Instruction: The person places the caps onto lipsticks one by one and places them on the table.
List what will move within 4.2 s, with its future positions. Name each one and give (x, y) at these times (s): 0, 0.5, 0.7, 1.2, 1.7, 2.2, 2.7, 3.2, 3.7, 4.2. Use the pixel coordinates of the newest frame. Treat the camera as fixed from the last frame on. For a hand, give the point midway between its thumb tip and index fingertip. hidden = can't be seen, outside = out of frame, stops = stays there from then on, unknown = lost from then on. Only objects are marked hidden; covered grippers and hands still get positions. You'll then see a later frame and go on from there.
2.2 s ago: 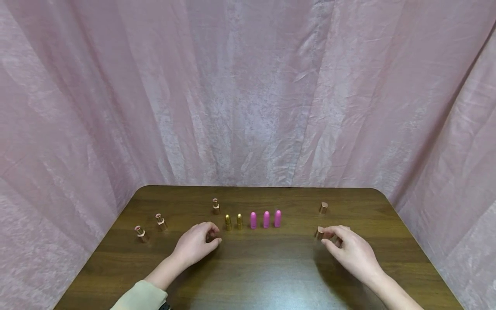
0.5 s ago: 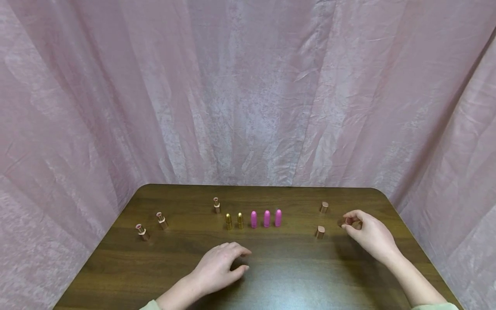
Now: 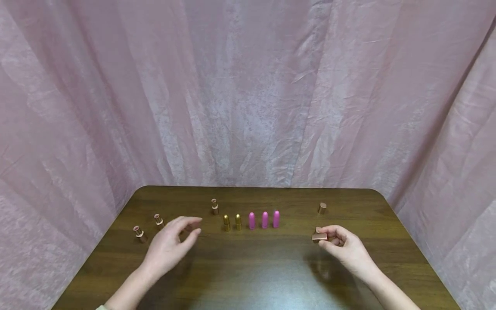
rose-gold lipstick cap: (320, 237) (308, 247) (305, 250) (303, 253) (304, 253) (304, 248) (303, 248) (296, 245) (283, 246) (277, 246)
rose-gold lipstick tube: (139, 234) (139, 234) (139, 234) (139, 234) (140, 234) (149, 234) (192, 237) (224, 241) (252, 246) (258, 247)
left hand: (198, 225) (126, 221) (129, 232) (140, 236) (141, 234) (150, 236) (189, 240) (222, 243) (248, 247) (255, 248)
right hand: (316, 236) (303, 244) (300, 247) (299, 250) (298, 250) (299, 246) (299, 245) (293, 244) (280, 244) (274, 245)

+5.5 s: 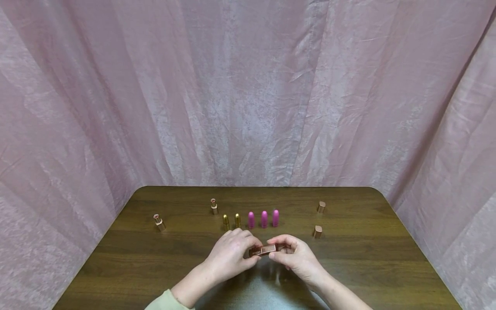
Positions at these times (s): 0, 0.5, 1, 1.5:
rose-gold lipstick cap: (269, 250) (234, 234) (211, 220) (212, 219)
rose-gold lipstick tube: (257, 252) (228, 238) (212, 228) (213, 228)
left hand: (257, 252) (227, 240) (211, 228) (212, 227)
right hand: (267, 248) (277, 247) (286, 251) (287, 253)

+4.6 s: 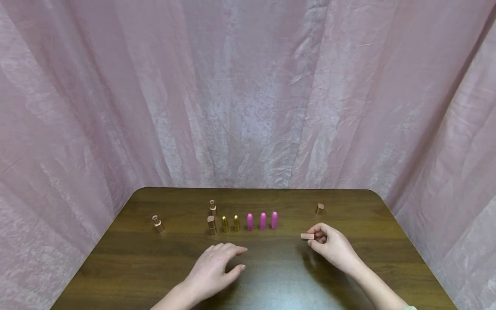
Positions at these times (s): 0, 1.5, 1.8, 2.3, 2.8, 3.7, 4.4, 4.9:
rose-gold lipstick cap: (308, 236) (295, 251) (295, 252) (295, 251) (295, 252) (295, 250) (290, 245) (280, 247)
rose-gold lipstick tube: (157, 224) (157, 224) (157, 223) (157, 223) (157, 226) (198, 242) (241, 244) (255, 248)
left hand: (243, 257) (154, 224) (156, 225) (157, 225) (157, 228) (196, 244) (237, 246) (250, 249)
right hand: (307, 237) (292, 251) (292, 251) (292, 252) (292, 252) (292, 249) (287, 245) (278, 246)

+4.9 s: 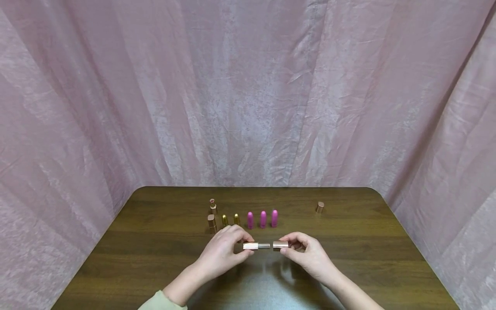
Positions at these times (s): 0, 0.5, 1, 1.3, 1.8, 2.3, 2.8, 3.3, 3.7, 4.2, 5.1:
rose-gold lipstick cap: (281, 245) (275, 247) (273, 249) (274, 250) (272, 252) (270, 255) (237, 245) (200, 226) (197, 221) stops
rose-gold lipstick tube: (255, 246) (258, 248) (258, 249) (259, 250) (259, 251) (259, 259) (230, 249) (198, 233) (199, 230) stops
left hand: (251, 248) (255, 250) (257, 251) (258, 251) (258, 253) (259, 260) (231, 249) (198, 232) (196, 229) (196, 228) (202, 223)
right hand: (278, 245) (273, 247) (271, 249) (271, 249) (272, 251) (268, 252) (284, 247) (305, 248) (307, 248) (307, 250) (322, 232)

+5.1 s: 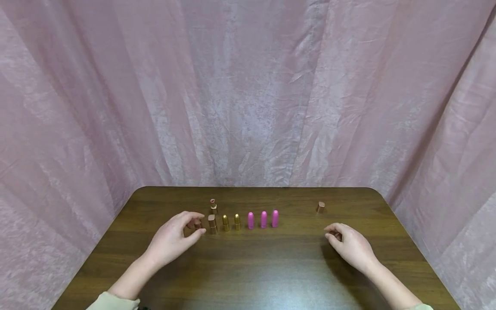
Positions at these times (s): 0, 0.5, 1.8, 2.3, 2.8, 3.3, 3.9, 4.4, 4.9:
rose-gold lipstick cap: (321, 207) (321, 207) (316, 203) (304, 220) (298, 244) (297, 248) stops
left hand: (203, 224) (241, 263) (255, 283) (248, 277) (231, 247) (202, 199) (212, 201) (213, 207) (213, 201)
right hand: (323, 232) (328, 217) (312, 205) (301, 221) (294, 245) (293, 249) stops

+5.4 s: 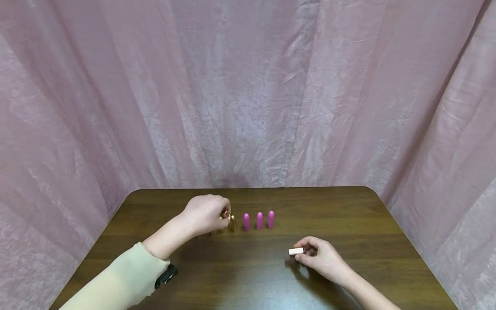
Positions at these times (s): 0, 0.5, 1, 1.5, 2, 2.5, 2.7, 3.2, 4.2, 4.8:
rose-gold lipstick cap: (296, 251) (294, 255) (294, 254) (296, 254) (294, 252) (288, 251) (283, 252) (274, 255) (267, 258) (262, 260)
rose-gold lipstick tube: (226, 215) (233, 257) (234, 261) (233, 261) (238, 257) (245, 255) (248, 254) (252, 255) (253, 260) (251, 262)
left hand: (223, 218) (228, 258) (232, 265) (233, 265) (234, 261) (241, 257) (244, 257) (249, 258) (251, 262) (252, 263)
right hand: (292, 252) (291, 256) (291, 256) (292, 255) (290, 253) (284, 251) (279, 252) (270, 255) (263, 258) (260, 258)

